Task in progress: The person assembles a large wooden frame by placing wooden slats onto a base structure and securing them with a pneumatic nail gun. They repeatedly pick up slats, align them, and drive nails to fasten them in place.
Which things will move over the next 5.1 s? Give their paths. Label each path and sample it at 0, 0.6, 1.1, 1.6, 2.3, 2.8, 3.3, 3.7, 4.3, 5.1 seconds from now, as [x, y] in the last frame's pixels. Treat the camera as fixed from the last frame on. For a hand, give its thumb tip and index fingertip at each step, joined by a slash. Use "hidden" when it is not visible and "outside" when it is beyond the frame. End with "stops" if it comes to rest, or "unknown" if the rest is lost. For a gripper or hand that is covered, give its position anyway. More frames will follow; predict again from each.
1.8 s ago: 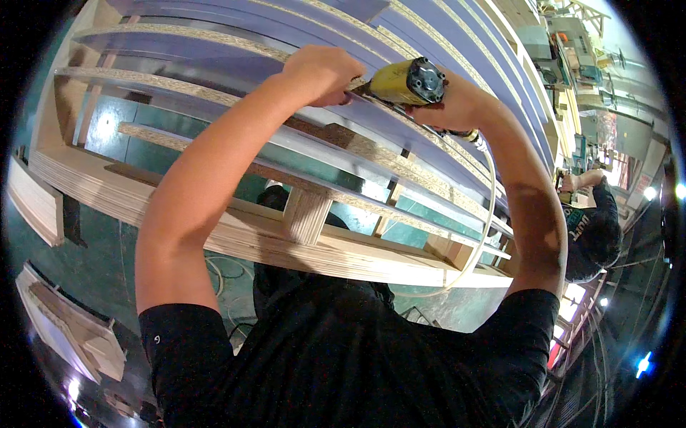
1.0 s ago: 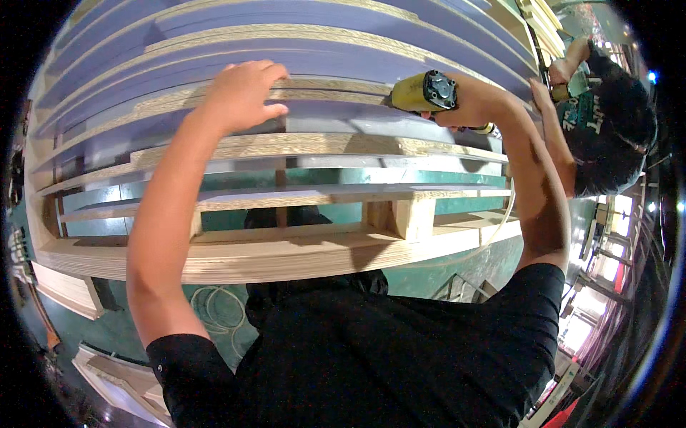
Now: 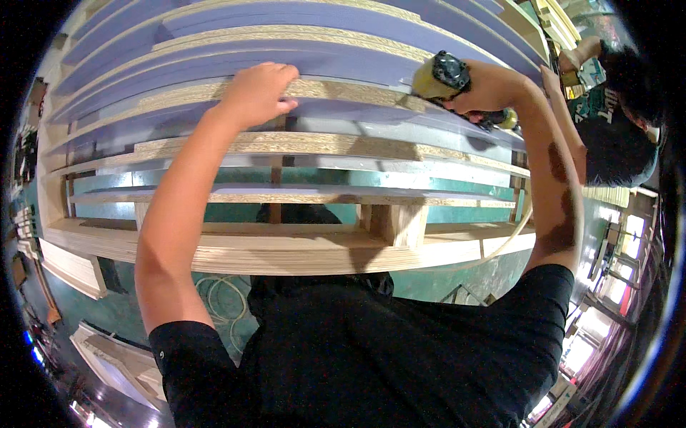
yellow pneumatic nail gun: [445, 83] [222, 1] [188, 9] [341, 4] [439, 51] [432, 10] outside outside outside [433, 8]
left hand: [293, 101]/[291, 79] [181, 58]/[180, 39] [191, 50]/[190, 34] [180, 60]/[176, 46] [173, 67]/[169, 51] [181, 68]/[174, 53] [200, 27]/[200, 10] [202, 26]/[201, 12] [214, 28]/[210, 10] [343, 22]/[348, 6]
right hand: [449, 111]/[449, 97] [231, 20]/[235, 7] [195, 26]/[200, 20] [354, 26]/[349, 19] [451, 76]/[439, 53] [444, 32]/[438, 27] outside outside outside [452, 31]/[437, 23]

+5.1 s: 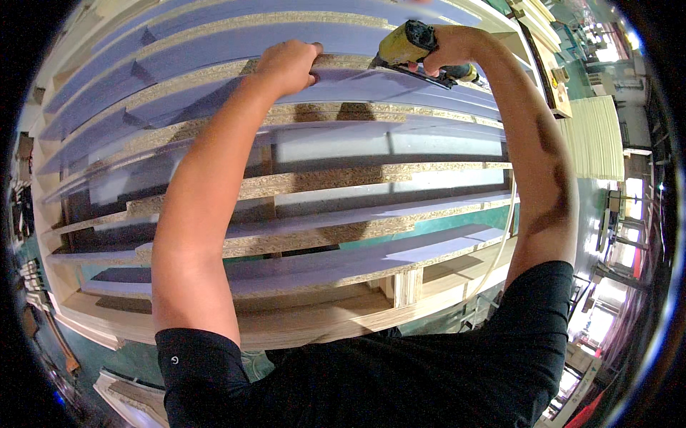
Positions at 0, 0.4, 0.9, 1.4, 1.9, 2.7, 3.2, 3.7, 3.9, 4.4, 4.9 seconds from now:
yellow pneumatic nail gun: [409, 49] [412, 55] [428, 99] [419, 95] [413, 96] [417, 94] [416, 93] [428, 99] [520, 210] [422, 361] [418, 403]
left hand: [312, 79]/[314, 57] [312, 81]/[314, 61] [342, 127]/[341, 105] [349, 128]/[345, 108] [359, 127]/[349, 109] [366, 126]/[349, 109] [364, 126]/[352, 107] [355, 121]/[339, 104] [359, 124]/[346, 102] [417, 196]/[426, 172] [414, 387]/[404, 391]
right hand: [435, 77]/[416, 66] [431, 77]/[420, 69] [438, 120]/[429, 105] [429, 120]/[421, 102] [426, 123]/[410, 99] [435, 119]/[414, 97] [433, 114]/[416, 100] [434, 123]/[433, 112] [520, 245]/[519, 212] [422, 366]/[431, 356] [422, 403]/[422, 395]

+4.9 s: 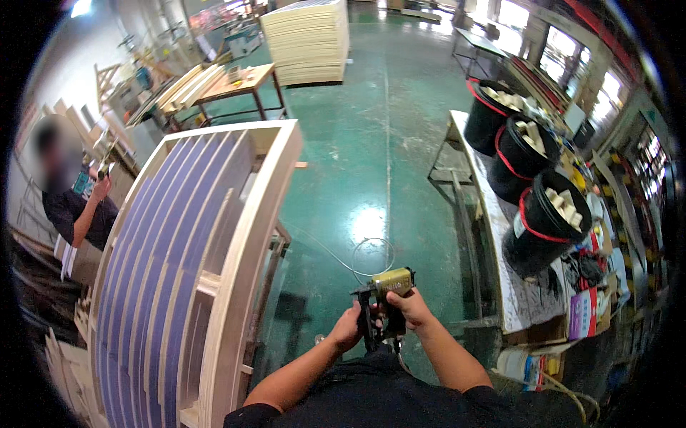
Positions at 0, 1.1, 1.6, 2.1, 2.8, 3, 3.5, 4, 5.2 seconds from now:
yellow pneumatic nail gun: [386, 297] [490, 325] [533, 299] outside hidden hidden hidden hidden hidden
left hand: [355, 298]/[377, 308] [402, 334]/[402, 336] [346, 423]/[346, 427] outside outside outside outside outside unknown
right hand: [385, 292]/[382, 289] [494, 325]/[491, 330] [530, 309]/[530, 314] outside unknown

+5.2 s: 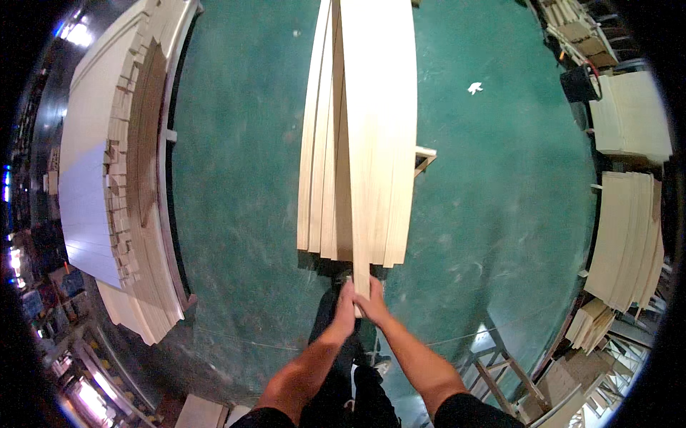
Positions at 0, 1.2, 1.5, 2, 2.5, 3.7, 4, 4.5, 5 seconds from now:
long curved plywood beam: [360, 118] outside hidden hidden hidden outside outside outside outside
left hand: [351, 284]/[361, 276] [406, 386]/[429, 350] unknown
right hand: [350, 296]/[367, 274] outside outside unknown

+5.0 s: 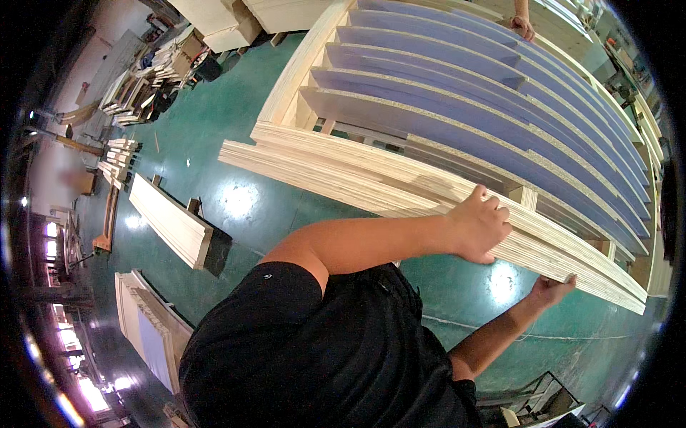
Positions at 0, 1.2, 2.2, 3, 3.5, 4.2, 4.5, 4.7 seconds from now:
long curved plywood beam: [472, 223] [521, 41] [597, 63] hidden hidden hidden hidden hidden
left hand: [484, 260]/[494, 229] [472, 36]/[475, 19] [444, 209]/[460, 169] [512, 331]/[519, 323] [462, 327]/[459, 321] [503, 420]/[484, 427] [500, 427]/outside outside
right hand: [576, 273]/[570, 258] [554, 50]/[554, 56] [555, 82]/[548, 75] [429, 407]/[426, 407] outside outside outside outside

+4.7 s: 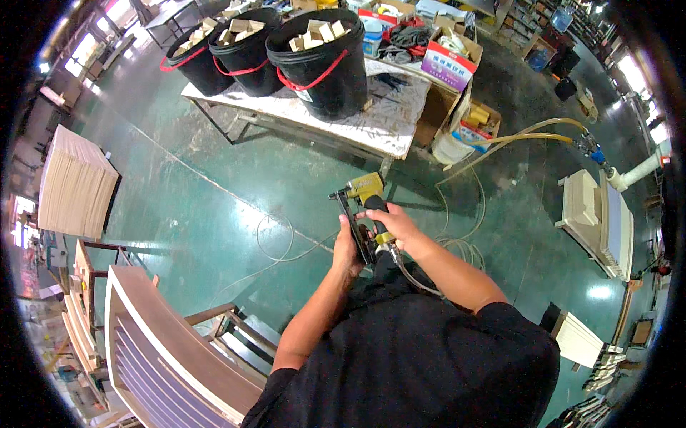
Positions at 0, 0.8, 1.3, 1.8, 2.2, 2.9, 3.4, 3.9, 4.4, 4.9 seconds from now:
yellow pneumatic nail gun: [366, 205] [430, 102] [422, 85] [440, 83] [470, 97] [457, 108] [424, 100] [388, 110] [368, 145] [366, 135]
strip of metal staples: hidden [385, 101] [385, 101] [385, 101] [401, 100] [446, 99] [403, 101] hidden hidden hidden
left hand: [343, 215]/[365, 215] [431, 166]/[425, 152] [414, 153]/[415, 154] [412, 131]/[411, 137] [391, 117]/[394, 115] [444, 103]/[445, 94] [408, 105]/[406, 96] [372, 110]/[366, 90] [340, 162]/[353, 161] [361, 205]/[347, 167]
right hand: [370, 211]/[367, 210] [428, 120]/[417, 127] [426, 111]/[430, 111] [455, 112]/[453, 119] [495, 134]/[481, 138] [468, 119]/[445, 119] [433, 105]/[410, 116] [404, 104]/[376, 112] [385, 152]/[366, 165] [354, 144]/[342, 163]

